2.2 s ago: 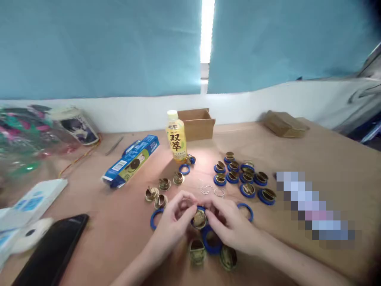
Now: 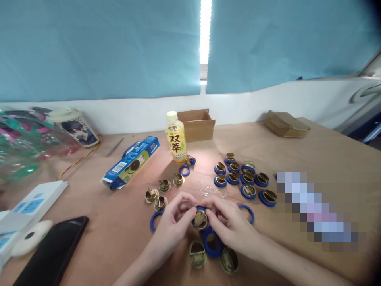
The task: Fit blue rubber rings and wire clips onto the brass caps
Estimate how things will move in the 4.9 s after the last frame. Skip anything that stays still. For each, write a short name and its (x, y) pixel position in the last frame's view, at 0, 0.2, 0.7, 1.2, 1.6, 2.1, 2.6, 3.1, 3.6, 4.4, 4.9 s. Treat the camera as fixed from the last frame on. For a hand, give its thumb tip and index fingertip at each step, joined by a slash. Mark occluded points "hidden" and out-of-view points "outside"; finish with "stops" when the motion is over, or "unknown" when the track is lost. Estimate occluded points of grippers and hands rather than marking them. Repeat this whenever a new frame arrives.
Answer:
brass cap with blue rubber ring: (200, 218) (201, 217) (199, 206) (202, 205) (202, 204) (202, 205) (195, 214) (196, 213) (195, 210) stops
left hand: (201, 208)/(196, 206) (202, 208)/(196, 206) (199, 207)/(193, 199) (205, 213)/(194, 200) (204, 213)/(195, 201) (207, 215)/(203, 195) (210, 223)/(203, 203) (208, 225)/(204, 204) (205, 219)/(202, 205) stops
right hand: (206, 211)/(199, 212) (207, 211)/(199, 211) (206, 207)/(201, 202) (210, 204)/(205, 197) (209, 204)/(205, 198) (206, 200)/(206, 197) (199, 219)/(202, 225) (198, 227)/(202, 232) (216, 198)/(204, 189) (213, 197)/(207, 201) (216, 198)/(213, 203)

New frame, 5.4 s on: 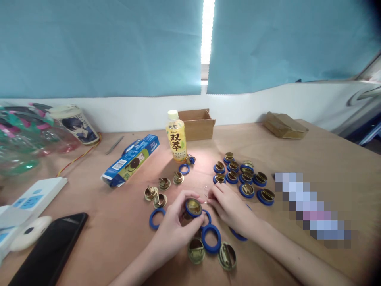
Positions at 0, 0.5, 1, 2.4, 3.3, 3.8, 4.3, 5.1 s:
right hand: (210, 198)/(210, 202) (210, 198)/(212, 202) (212, 196)/(212, 202) (213, 194)/(211, 199) (204, 199)/(209, 205) (205, 199)/(209, 209) (204, 200)/(208, 208) (203, 205)/(207, 212)

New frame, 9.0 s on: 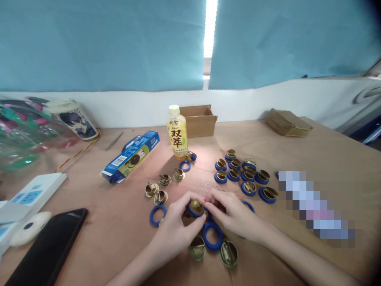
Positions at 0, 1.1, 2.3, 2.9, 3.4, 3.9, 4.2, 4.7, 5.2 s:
left hand: (205, 215)/(208, 209) (204, 216)/(210, 208) (205, 216)/(208, 210) (205, 216)/(209, 212) (204, 215)/(208, 211) (205, 215)/(208, 212) (205, 215)/(209, 214) stops
right hand: (205, 204)/(209, 211) (206, 204)/(209, 211) (211, 197)/(208, 206) (210, 198)/(208, 208) (211, 199)/(208, 208) (210, 198)/(208, 207) (211, 197)/(206, 206) (210, 196)/(205, 205) (209, 199)/(206, 207)

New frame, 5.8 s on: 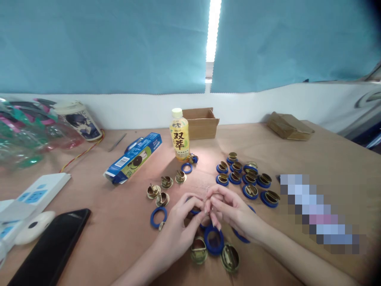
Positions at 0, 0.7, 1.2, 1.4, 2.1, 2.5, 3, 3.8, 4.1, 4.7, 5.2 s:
brass cap with blue rubber ring: (196, 211) (193, 207) (196, 208) (199, 209) (201, 211) (202, 212) (201, 212) (205, 215) (203, 213) (202, 211) (205, 212)
left hand: (204, 211)/(208, 220) (203, 206)/(204, 207) (206, 214)/(205, 200) (207, 216)/(207, 195) (207, 218)/(208, 199) (205, 217)/(208, 203) (205, 217)/(207, 203) (208, 225)/(210, 201) (205, 222)/(204, 196) (206, 221)/(206, 201) (211, 224)/(207, 199)
right hand: (211, 200)/(208, 199) (207, 208)/(209, 214) (212, 197)/(216, 207) (209, 202)/(212, 209) (204, 208)/(211, 212) (204, 211)/(212, 215) (203, 212)/(211, 216) (207, 209)/(214, 214) (206, 205)/(211, 209) (205, 204)/(210, 199) (203, 207)/(207, 203)

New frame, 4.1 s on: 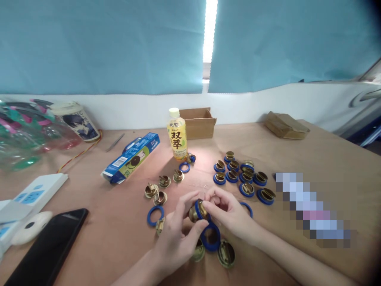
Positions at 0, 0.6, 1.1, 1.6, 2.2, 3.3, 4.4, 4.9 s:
brass cap with blue rubber ring: (199, 211) (199, 209) (202, 210) (201, 208) (202, 212) (208, 175) stops
left hand: (202, 219)/(200, 194) (202, 218)/(203, 199) (207, 221)/(204, 197) (201, 217)/(201, 198) (200, 219)/(205, 199) (202, 218)/(208, 221) (179, 191)/(184, 176) (178, 190)/(184, 176)
right hand: (202, 202)/(207, 207) (201, 202)/(206, 197) (199, 205)/(204, 201) (202, 202)/(205, 199) (202, 218)/(201, 214) (213, 174)/(209, 175) (210, 211)/(194, 217) (207, 211)/(201, 216)

